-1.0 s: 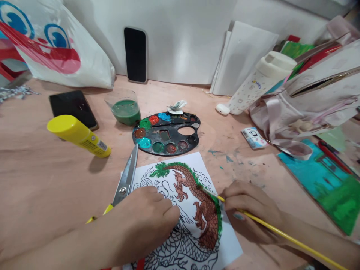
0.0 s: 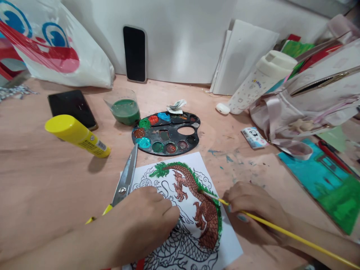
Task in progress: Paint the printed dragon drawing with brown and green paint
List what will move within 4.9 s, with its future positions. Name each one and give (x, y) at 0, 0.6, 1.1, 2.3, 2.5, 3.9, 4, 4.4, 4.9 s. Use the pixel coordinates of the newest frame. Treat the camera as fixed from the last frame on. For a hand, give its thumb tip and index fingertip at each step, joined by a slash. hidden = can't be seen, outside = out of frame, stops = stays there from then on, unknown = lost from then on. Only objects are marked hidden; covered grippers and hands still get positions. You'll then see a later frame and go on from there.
yellow paintbrush: (272, 227) (273, 226) (270, 225) (282, 225) (284, 226) (288, 237) (286, 231) (247, 207) (229, 196)
right hand: (244, 216)/(229, 214) (244, 217)/(227, 213) (242, 216)/(217, 204) (265, 227)/(235, 219) (266, 225)/(238, 219) (289, 237)/(255, 236) (276, 230)/(250, 230) (245, 207)/(227, 195) (236, 205)/(214, 192)

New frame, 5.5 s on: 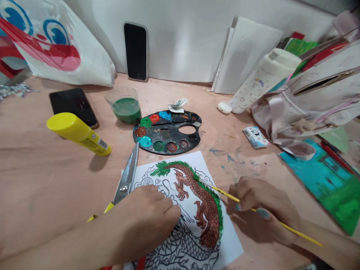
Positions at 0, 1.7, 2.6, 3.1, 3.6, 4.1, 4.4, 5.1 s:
yellow paintbrush: (258, 211) hidden (301, 228) (306, 214) (319, 234) (314, 235) (312, 211) (262, 192)
left hand: (168, 212)/(164, 227) (170, 213)/(164, 227) (168, 213)/(164, 227) (175, 217)/(166, 226) stops

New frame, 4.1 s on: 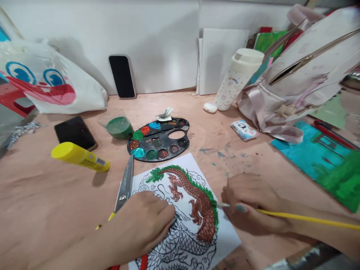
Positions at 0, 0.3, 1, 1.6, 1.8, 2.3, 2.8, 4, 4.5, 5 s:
yellow paintbrush: (287, 215) (283, 194) (243, 183) (240, 177) (241, 173) (242, 177) (240, 176) (258, 181) (255, 181) (256, 179)
left hand: (172, 216)/(164, 228) (171, 216)/(164, 227) (171, 216)/(163, 226) (165, 214)/(172, 220) (155, 216)/(183, 209) (155, 218)/(179, 215) (156, 218)/(180, 214) (155, 223)/(181, 213) (155, 222)/(180, 214) (159, 218)/(181, 212)
right hand: (240, 206)/(240, 219) (245, 197)/(249, 212) (223, 184)/(207, 183) (224, 178)/(214, 185) (226, 176)/(216, 186) (225, 179)/(215, 185) (221, 179)/(213, 186) (235, 180)/(222, 184) (231, 184)/(217, 191) (234, 182)/(219, 193)

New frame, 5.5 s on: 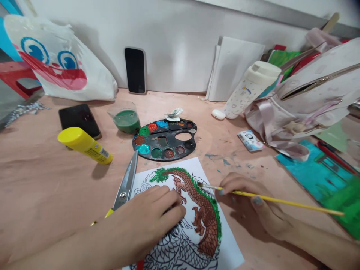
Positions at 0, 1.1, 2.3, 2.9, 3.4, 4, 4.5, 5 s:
yellow paintbrush: (270, 199) (277, 208) (282, 207) (286, 206) (288, 203) (286, 197) (290, 201) (291, 200)
right hand: (252, 196)/(225, 199) (248, 204)/(224, 207) (244, 201)/(228, 211) (247, 202)/(231, 213) (245, 200)/(231, 213) (244, 197)/(233, 213) (246, 199)/(236, 217) (248, 202)/(241, 221)

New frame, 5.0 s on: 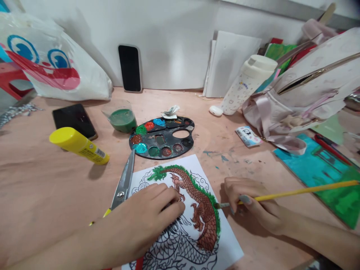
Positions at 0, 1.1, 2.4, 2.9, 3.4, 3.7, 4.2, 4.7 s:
yellow paintbrush: (287, 194) (293, 204) (290, 224) (290, 236) (291, 253) (289, 218) (289, 213) (290, 234)
right hand: (245, 197)/(239, 215) (252, 211)/(241, 228) (253, 241)/(248, 253) (255, 251)/(249, 257) (264, 269)/(251, 269) (249, 228)/(243, 244) (247, 227)/(240, 242) (249, 246)/(244, 258)

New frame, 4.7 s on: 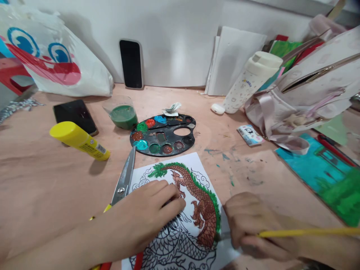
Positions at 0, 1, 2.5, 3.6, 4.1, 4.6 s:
yellow paintbrush: (291, 232) (290, 245) (285, 205) (274, 204) (280, 196) (278, 195)
right hand: (250, 243)/(243, 256) (251, 256)/(246, 267) (240, 200)/(231, 204) (239, 194)/(226, 197) (247, 198)/(232, 199) (248, 200)/(232, 200)

